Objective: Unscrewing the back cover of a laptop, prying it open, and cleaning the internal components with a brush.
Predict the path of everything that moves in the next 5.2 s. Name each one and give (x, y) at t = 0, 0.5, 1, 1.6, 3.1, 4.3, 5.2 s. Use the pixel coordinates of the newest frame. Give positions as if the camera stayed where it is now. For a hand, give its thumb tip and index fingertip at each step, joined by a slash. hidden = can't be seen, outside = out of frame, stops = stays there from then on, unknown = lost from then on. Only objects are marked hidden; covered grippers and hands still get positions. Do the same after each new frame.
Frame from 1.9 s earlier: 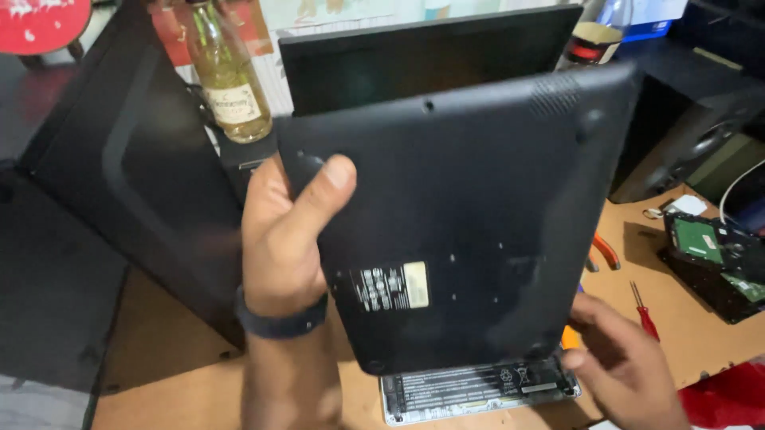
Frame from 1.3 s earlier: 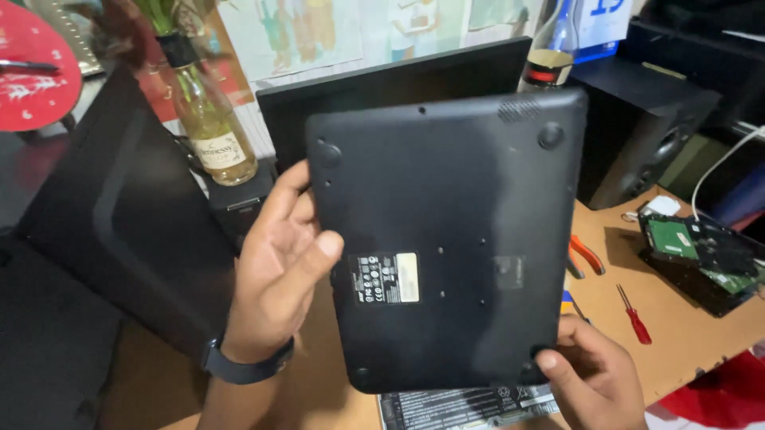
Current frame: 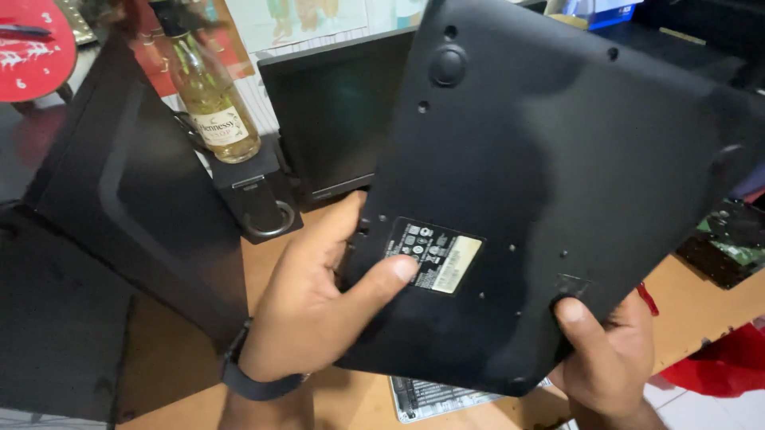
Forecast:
black laptop back cover: (526, 203) (520, 202) (523, 188) (484, 188) (479, 253) (464, 242) (673, 263)
left hand: (409, 254)/(410, 180) (412, 241)/(415, 183) (423, 248)/(424, 179) (391, 224)/(394, 174) (400, 236)/(406, 176) (454, 253)/(412, 154) (384, 226)/(372, 173)
right hand: (568, 302)/(560, 274) (566, 246)/(605, 177) (580, 243)/(588, 184) (538, 316)/(532, 286) (487, 361)/(478, 369) (484, 325)/(462, 348) (752, 326)/(734, 291)

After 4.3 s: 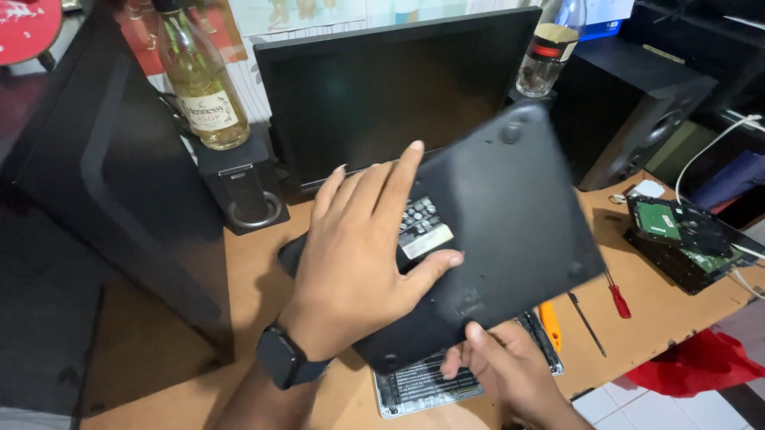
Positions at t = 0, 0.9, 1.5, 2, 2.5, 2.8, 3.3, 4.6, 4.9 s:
black laptop back cover: (460, 239) (653, 269) (611, 206) (498, 212) (472, 202) (467, 200) (473, 204) stops
left hand: (451, 249)/(416, 148) (382, 220)/(371, 166) (407, 280)/(412, 228) (393, 266)/(395, 240) (393, 267)/(393, 251) stops
right hand: (472, 322)/(449, 345) (721, 330)/(705, 297) (631, 265)/(647, 286) (527, 234)/(516, 219) (499, 233)/(479, 216) (500, 237)/(480, 214) (518, 246)/(507, 224) (589, 304)/(587, 287) (584, 255)/(585, 238)

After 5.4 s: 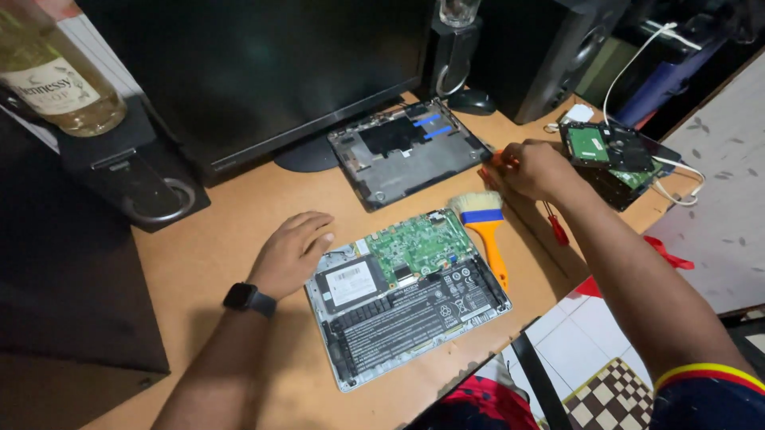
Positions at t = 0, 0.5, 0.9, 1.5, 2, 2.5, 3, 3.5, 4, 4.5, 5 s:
black laptop back cover: (409, 152) (409, 152) (409, 152) (404, 155) (400, 157) (379, 153) (363, 157) (345, 166) (325, 168) stops
left hand: (329, 231)/(333, 217) (327, 232)/(330, 218) (325, 232)/(329, 219) (327, 232)/(331, 218) (327, 233)/(331, 218) (338, 242)/(338, 218) (328, 227)/(330, 212) (301, 223)/(304, 220) (270, 217)/(265, 212) (316, 235)/(318, 231) (347, 299)/(350, 254)
right hand: (500, 173)/(502, 164) (511, 202)/(514, 192) (511, 204)/(514, 210) (464, 161)/(472, 142) (461, 140)/(463, 139) (438, 137)/(440, 131) (422, 138)/(428, 138) (413, 152)/(412, 141) (401, 174)/(397, 155) (486, 222)/(484, 194) (494, 244)/(489, 225)

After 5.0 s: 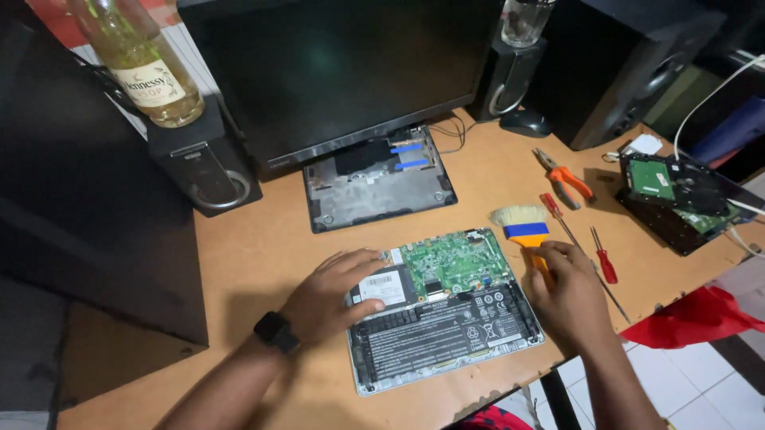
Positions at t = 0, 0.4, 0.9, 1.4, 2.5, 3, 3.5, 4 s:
orange-handled paintbrush: (528, 241) (537, 239) (585, 218) (537, 247) (559, 249) (433, 329) (425, 331) (432, 333)
left hand: (379, 306)/(386, 262) (379, 307)/(385, 269) (434, 422)/(459, 355) (356, 295)/(343, 282) (352, 320)/(347, 299) (351, 313)/(350, 295) (349, 307)/(347, 293) (350, 303)/(349, 297)
right hand: (535, 271)/(532, 250) (553, 268)/(550, 251) (580, 281)/(587, 253) (570, 276)/(566, 265) (594, 270)/(596, 263) (470, 320)/(467, 316) (467, 323)/(458, 326) (474, 335)/(470, 320)

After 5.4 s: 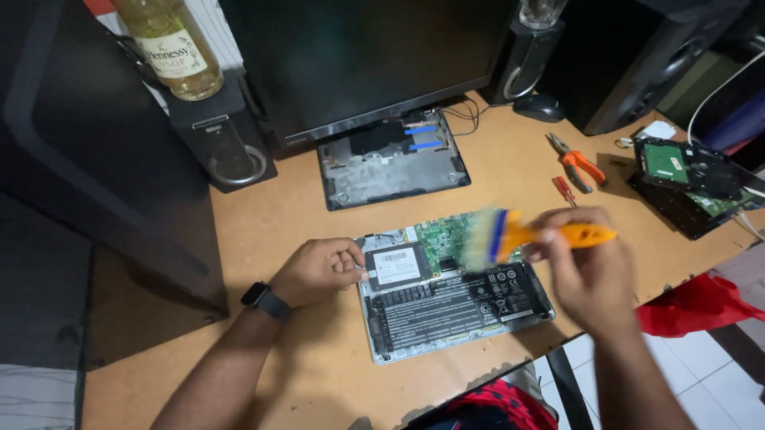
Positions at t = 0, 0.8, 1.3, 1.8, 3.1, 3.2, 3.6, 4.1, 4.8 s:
orange-handled paintbrush: (524, 235) (564, 193) (554, 212) (556, 212) (546, 218) (544, 217) (580, 203) (506, 190) (545, 188)
left hand: (364, 276)/(361, 270) (363, 277)/(360, 271) (360, 269)/(361, 263) (362, 270)/(366, 252) stops
right hand: (542, 234)/(543, 227) (587, 202)/(594, 201) (573, 218)/(573, 214) (579, 220)/(580, 213) (550, 228)/(553, 206) (548, 227)/(552, 204) (598, 195)/(574, 190) (495, 179)/(492, 175) (531, 182)/(537, 184)

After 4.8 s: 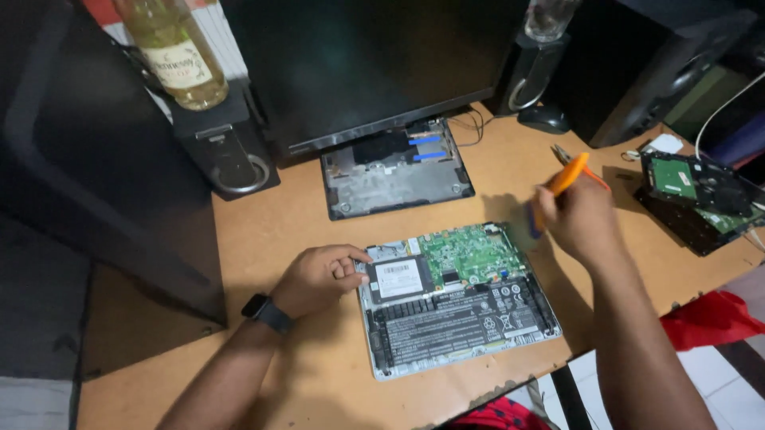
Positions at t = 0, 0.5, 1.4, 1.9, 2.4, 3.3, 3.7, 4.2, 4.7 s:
orange-handled paintbrush: (549, 198) (579, 257) (508, 296) (603, 239) (542, 231) (545, 234) (539, 229) stops
left hand: (363, 276)/(369, 261) (363, 275)/(369, 262) (352, 268)/(360, 258) (344, 251)/(348, 244) (347, 260)/(351, 250) (352, 257)/(362, 248) (359, 259)/(359, 246) (353, 257)/(353, 259) (353, 261)/(350, 255)
right hand: (535, 192)/(541, 194) (574, 257)/(572, 253) (503, 298)/(506, 289) (607, 245)/(611, 242) (545, 274)/(539, 241) (567, 265)/(543, 244) (610, 252)/(606, 230) (576, 267)/(578, 248) (516, 300)/(525, 263)

